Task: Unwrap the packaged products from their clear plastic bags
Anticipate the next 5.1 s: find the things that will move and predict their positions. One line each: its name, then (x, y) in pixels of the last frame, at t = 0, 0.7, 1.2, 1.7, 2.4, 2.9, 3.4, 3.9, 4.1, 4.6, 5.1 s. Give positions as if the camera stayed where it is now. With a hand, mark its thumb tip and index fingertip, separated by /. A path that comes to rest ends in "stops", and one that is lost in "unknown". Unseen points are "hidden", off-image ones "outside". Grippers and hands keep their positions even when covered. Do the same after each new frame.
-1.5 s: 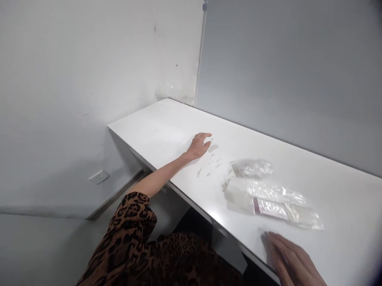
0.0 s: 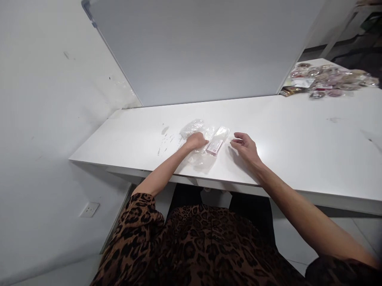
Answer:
flat clear plastic bag: (209, 145) (225, 142) (215, 140) (205, 131) (146, 100) (129, 134) stops
small red and white boxes: (214, 146) (233, 137) (234, 145) (225, 144) (221, 146) (221, 146) (224, 142) (228, 140) stops
crinkled clear plastic bag: (193, 127) (193, 127) (193, 127) (193, 127) (193, 127) (193, 127) (193, 127) (196, 119) (209, 113) (215, 122) (217, 123)
gold trinkets in small clear packets: hidden hidden hidden hidden hidden hidden hidden (196, 120) (207, 116) (210, 126) (212, 134)
left hand: (209, 143)/(204, 141) (227, 126)/(225, 131) (205, 116)/(213, 118) (190, 110)/(201, 110) (88, 92)/(104, 101) (121, 149)/(122, 149) (170, 150)/(173, 153) (199, 123)/(192, 120) (209, 114)/(202, 114) (203, 114)/(202, 120) (199, 114)/(201, 124)
right hand: (229, 143)/(233, 135) (230, 139)/(229, 132) (233, 136)/(235, 133) (238, 135)/(241, 129) (251, 132)/(250, 130) (229, 142)/(231, 135) (217, 147)/(218, 138) (217, 129)/(220, 120) (211, 119)/(216, 111) (222, 116)/(227, 117) (241, 103)/(231, 108)

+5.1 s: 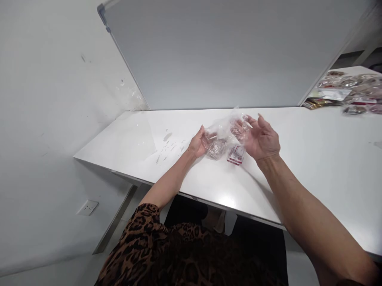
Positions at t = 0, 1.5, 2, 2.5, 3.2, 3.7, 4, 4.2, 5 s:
crinkled clear plastic bag: (224, 135) (207, 130) (195, 138) (208, 139) (214, 132) (223, 129) (215, 141) (209, 140) (199, 138)
gold trinkets in small clear packets: (217, 147) (210, 146) (201, 135) (218, 139) (229, 133) (238, 132) (232, 141) (224, 139) (215, 148)
left hand: (205, 123)/(206, 135) (207, 132)/(206, 133) (188, 131)/(193, 128) (200, 127)/(212, 123) (222, 144)/(217, 144) (210, 134)/(210, 134) (213, 132)/(210, 136) (203, 127)/(204, 133) (188, 122)/(194, 123)
right hand: (255, 116)/(242, 120) (215, 144)/(214, 146) (202, 165)/(201, 169) (212, 144)/(223, 129) (227, 135)/(237, 127) (244, 124)/(240, 125) (226, 134)/(228, 132) (226, 131)/(231, 130) (222, 136)/(233, 127)

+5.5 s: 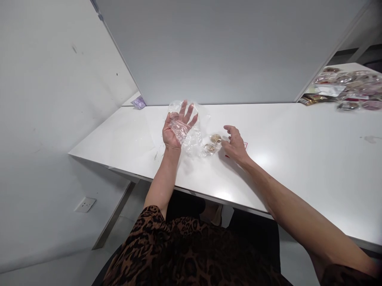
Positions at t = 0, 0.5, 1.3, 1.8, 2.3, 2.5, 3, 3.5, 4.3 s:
small red and white boxes: (236, 151) (236, 151) (236, 151) (236, 151) (236, 151) (236, 151) (236, 154) (226, 153) (272, 150)
crinkled clear plastic bag: (186, 130) (192, 133) (142, 136) (133, 136) (124, 136) (112, 138) (100, 142) (101, 138) (101, 138)
left hand: (171, 112)/(181, 111) (177, 112)/(191, 113) (116, 134)/(116, 133) unknown
right hand: (221, 144)/(222, 128) (222, 128)/(221, 123) (215, 139)/(216, 130) (218, 138)/(218, 132) (239, 129)/(239, 126) (244, 131)/(248, 130) (244, 149)/(253, 139) (227, 149)/(232, 145) (271, 150)/(276, 152)

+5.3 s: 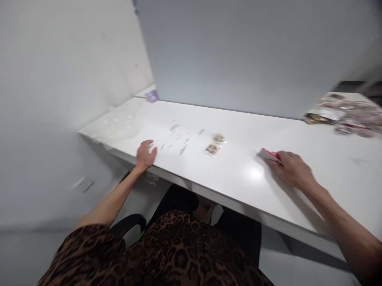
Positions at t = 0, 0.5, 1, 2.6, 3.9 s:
small red and white boxes: (270, 156) (352, 137) hidden (307, 115) (307, 115)
gold trinkets in small clear packets: (215, 144) (215, 144) (215, 144) (210, 152) (318, 118)
right hand: (269, 159)/(280, 163) (335, 142)/(339, 147) unknown

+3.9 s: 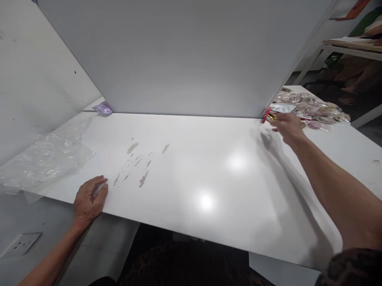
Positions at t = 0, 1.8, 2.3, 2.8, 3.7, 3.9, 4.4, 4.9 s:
purple packets: (103, 109) (102, 108) (124, 118) (206, 157) (209, 152) (206, 153) (215, 151) (209, 147)
large clear plastic bag: (103, 108) (102, 108) (123, 118) (207, 152) (209, 140) (206, 142) (223, 145) (220, 144)
left hand: (106, 185)/(107, 180) (107, 116)/(101, 114) (126, 129)/(120, 127) (191, 155)/(196, 154) (199, 149)/(197, 140) (197, 152)/(194, 140) (199, 148)/(189, 136) (197, 146)/(192, 137)

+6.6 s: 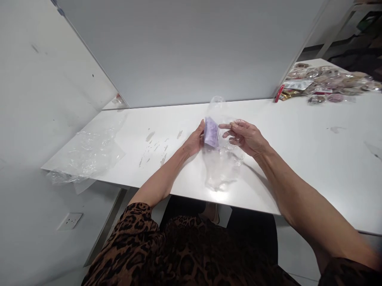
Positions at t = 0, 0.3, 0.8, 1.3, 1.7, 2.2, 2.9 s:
purple packets: (211, 133) (211, 130) (214, 128) (213, 138) (224, 139) (222, 147) (237, 141)
large clear plastic bag: (220, 147) (225, 144) (226, 147) (244, 140) (255, 136) (257, 140) (282, 131)
left hand: (207, 120)/(211, 125) (208, 133)/(208, 130) (208, 131)/(210, 126) (208, 124)/(203, 121) (211, 132)/(207, 121) (215, 147)/(228, 141) (226, 149)/(230, 139)
right hand: (230, 125)/(232, 127) (248, 112)/(251, 116) (226, 130)/(230, 132) (243, 118)/(244, 121) (267, 104)/(260, 112) (258, 111)/(259, 116) (296, 99)/(299, 100)

